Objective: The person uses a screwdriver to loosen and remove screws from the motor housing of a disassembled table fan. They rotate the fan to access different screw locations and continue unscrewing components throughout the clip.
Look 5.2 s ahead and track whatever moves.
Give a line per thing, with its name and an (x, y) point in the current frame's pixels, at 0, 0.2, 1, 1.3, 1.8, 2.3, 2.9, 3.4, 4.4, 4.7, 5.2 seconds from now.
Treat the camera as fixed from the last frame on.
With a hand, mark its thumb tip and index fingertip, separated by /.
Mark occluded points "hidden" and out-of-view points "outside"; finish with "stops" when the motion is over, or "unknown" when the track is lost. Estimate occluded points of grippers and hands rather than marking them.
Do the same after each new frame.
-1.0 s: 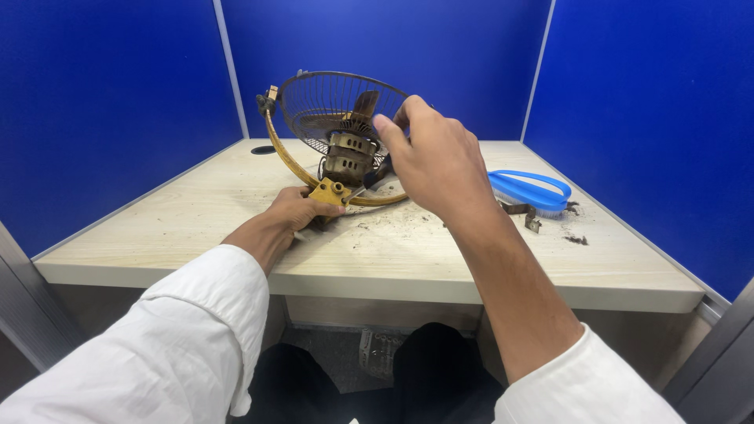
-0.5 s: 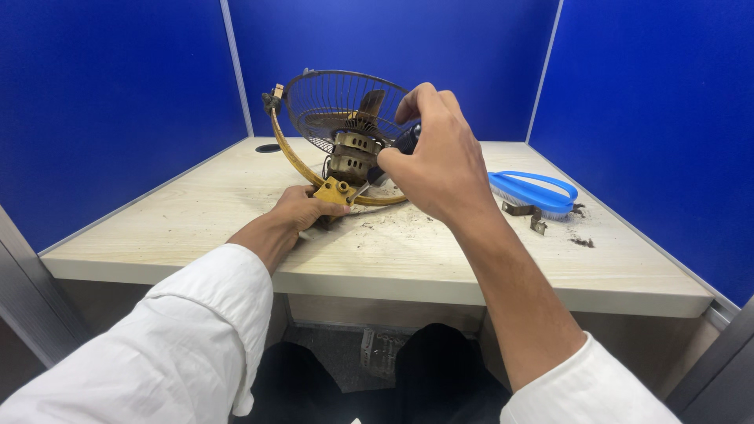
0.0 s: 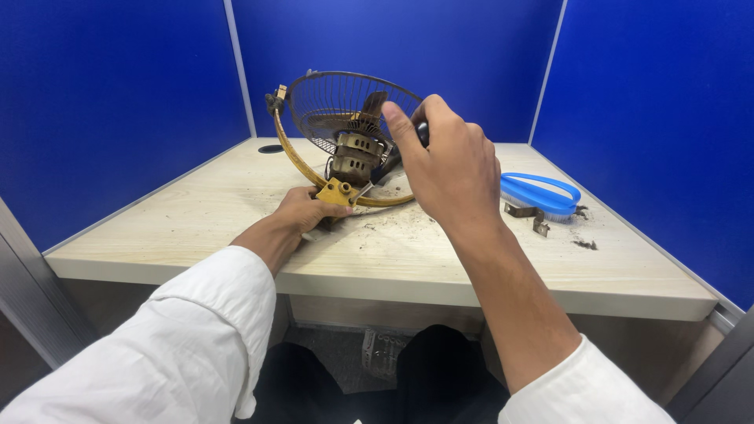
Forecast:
right hand: (396, 127)/(419, 148) (384, 154)/(399, 136) (393, 123)/(425, 155) (396, 144)/(425, 143) (397, 147)/(401, 124) (392, 140)/(420, 126) (397, 144)/(414, 125) (400, 144)/(408, 122) (402, 121)/(409, 118) (406, 121)/(415, 123) (394, 136)/(415, 115)

